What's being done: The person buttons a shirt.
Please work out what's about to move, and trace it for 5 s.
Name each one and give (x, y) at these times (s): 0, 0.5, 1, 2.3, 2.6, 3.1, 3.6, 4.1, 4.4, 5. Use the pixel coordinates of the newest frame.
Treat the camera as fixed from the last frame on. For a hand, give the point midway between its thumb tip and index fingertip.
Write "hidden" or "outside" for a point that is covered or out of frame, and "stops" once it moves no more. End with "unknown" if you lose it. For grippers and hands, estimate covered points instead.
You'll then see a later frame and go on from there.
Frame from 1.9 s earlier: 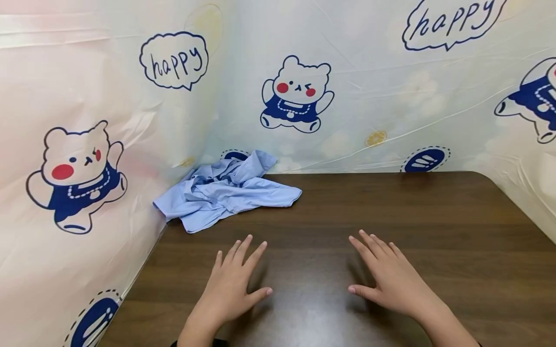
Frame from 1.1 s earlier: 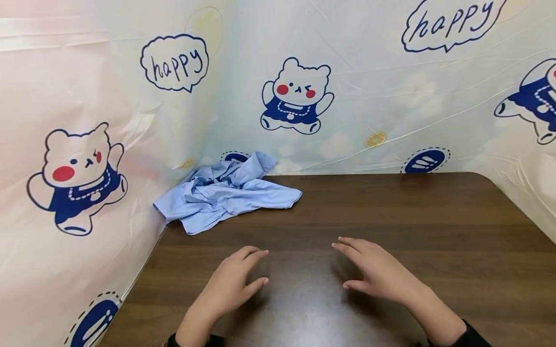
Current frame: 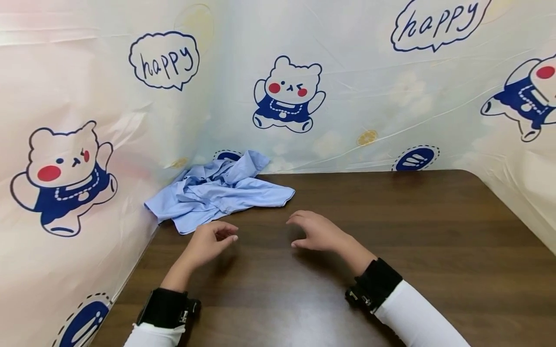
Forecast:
light blue short-sleeved shirt: (217, 193) (217, 193) (217, 192) (221, 194) (223, 197) (231, 204) (243, 212) (253, 215) (261, 217) (285, 217)
left hand: (228, 235) (203, 215) (185, 186) (206, 206) (209, 211) (217, 219) (230, 228) (242, 233) (251, 236) (275, 238)
right hand: (282, 234) (265, 221) (255, 196) (257, 205) (260, 207) (269, 216) (285, 227) (298, 235) (307, 238) (332, 244)

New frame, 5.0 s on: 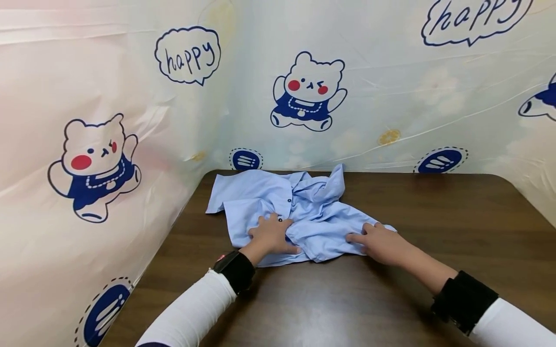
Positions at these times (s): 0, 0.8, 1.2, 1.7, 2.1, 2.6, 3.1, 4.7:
light blue short-sleeved shirt: (300, 215) (336, 216) (348, 216) (345, 217) (344, 220) (338, 220) (337, 225) (339, 225)
left hand: (289, 236) (326, 237) (338, 237) (312, 200) (269, 193) (266, 202) (258, 205) (258, 205)
right hand: (347, 246) (387, 255) (400, 259) (405, 243) (383, 203) (382, 202) (393, 205) (412, 215)

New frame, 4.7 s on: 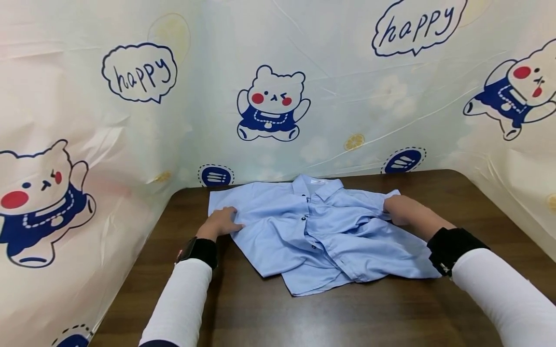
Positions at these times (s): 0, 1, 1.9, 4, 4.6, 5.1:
left hand: (231, 220) (231, 220) (231, 220) (235, 215) (251, 228) (270, 292)
right hand: (382, 215) (394, 201) (393, 178) unknown

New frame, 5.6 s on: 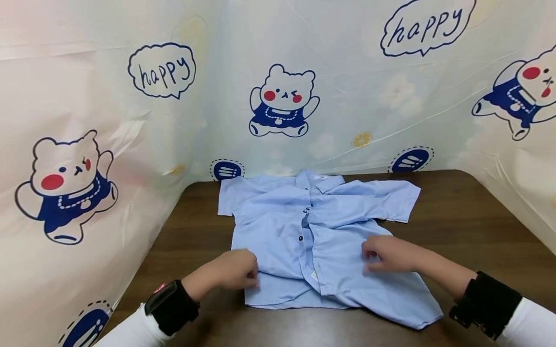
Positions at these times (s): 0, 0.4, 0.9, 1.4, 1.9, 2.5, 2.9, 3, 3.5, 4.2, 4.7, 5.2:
light blue short-sleeved shirt: (314, 241) (316, 238) (316, 227) (317, 231) (317, 242) (317, 243) (316, 248) (315, 248) (317, 246) (320, 243) (321, 233) (319, 202)
right hand: (358, 263) (346, 228) (344, 213) (348, 232) (355, 256) (342, 217) (347, 231) (345, 227) (346, 222) (361, 210) (378, 208) (386, 171)

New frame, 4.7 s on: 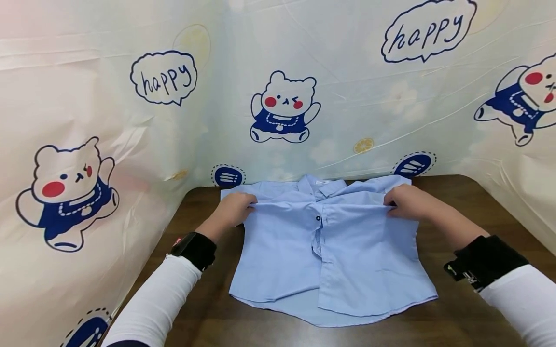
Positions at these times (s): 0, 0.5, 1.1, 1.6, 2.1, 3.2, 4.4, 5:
light blue short-sleeved shirt: (322, 239) (321, 207) (321, 214) (322, 234) (322, 242) stops
left hand: (247, 208) (233, 180) (239, 233) (238, 283) unknown
right hand: (380, 214) (388, 176) (397, 229) (399, 281) (377, 255) (362, 220) (310, 209) (309, 207)

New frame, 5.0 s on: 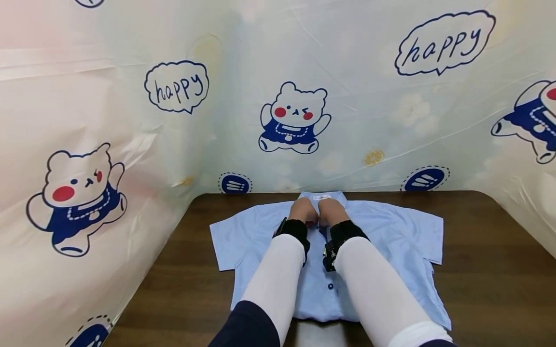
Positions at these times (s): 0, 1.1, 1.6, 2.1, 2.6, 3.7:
left hand: (305, 221) (311, 210) stops
right hand: (317, 220) (315, 208) (313, 210) (314, 213) stops

